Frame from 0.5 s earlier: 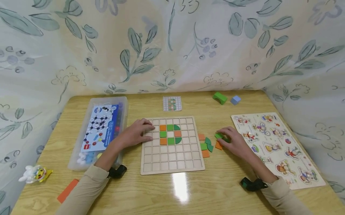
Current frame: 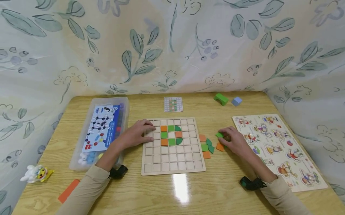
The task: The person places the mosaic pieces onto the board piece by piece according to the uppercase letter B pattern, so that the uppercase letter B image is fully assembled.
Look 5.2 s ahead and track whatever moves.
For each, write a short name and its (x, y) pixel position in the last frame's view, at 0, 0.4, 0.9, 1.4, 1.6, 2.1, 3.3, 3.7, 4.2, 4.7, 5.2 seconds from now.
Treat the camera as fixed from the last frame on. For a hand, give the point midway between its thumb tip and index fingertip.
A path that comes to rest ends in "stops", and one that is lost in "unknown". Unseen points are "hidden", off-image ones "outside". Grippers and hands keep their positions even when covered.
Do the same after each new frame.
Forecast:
light green square tile: (219, 136) (219, 134) (219, 134) (219, 134) (219, 134) (218, 133) (169, 145) stops
right hand: (220, 136) (219, 135) (219, 135) (219, 135) (219, 135) (218, 134) (167, 147) stops

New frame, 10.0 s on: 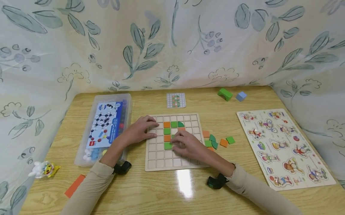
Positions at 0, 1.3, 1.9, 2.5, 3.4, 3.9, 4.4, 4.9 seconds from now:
bright orange square tile: (224, 143) (224, 143) (224, 143) (224, 143) (224, 143) (223, 142) (203, 141) (176, 148)
right hand: (173, 147) (218, 139) (224, 140) (230, 140) (225, 143) (225, 143) (204, 142) (176, 150)

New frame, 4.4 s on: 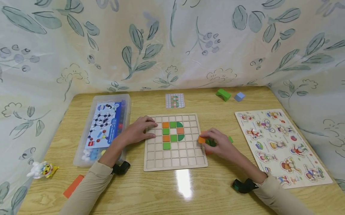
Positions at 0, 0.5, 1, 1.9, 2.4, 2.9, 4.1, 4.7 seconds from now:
bright orange square tile: (202, 140) (175, 148) stops
right hand: (203, 142) (175, 150) (175, 149) (174, 147) (175, 148) (193, 142) (215, 148) (214, 150)

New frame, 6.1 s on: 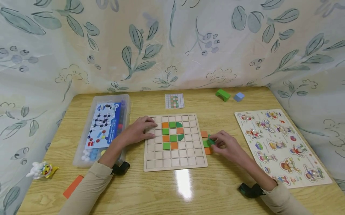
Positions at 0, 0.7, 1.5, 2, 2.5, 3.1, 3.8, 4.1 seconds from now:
dark green quarter-circle tile: (211, 142) (203, 141) (183, 144) stops
right hand: (211, 144) (203, 143) (183, 145) (180, 146) (182, 147) (202, 134) stops

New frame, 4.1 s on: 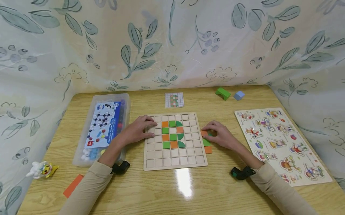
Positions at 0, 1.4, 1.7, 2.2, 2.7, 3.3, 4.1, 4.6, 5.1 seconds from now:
pale orange square tile: (204, 133) (167, 153) stops
light green square tile: (206, 143) (206, 143) (206, 143) (206, 143) (206, 143) (206, 143) (205, 140) (206, 138) (191, 146)
right hand: (204, 134) (165, 155) (166, 155) (166, 155) (192, 146) (209, 145) (209, 141) (208, 140) (193, 149)

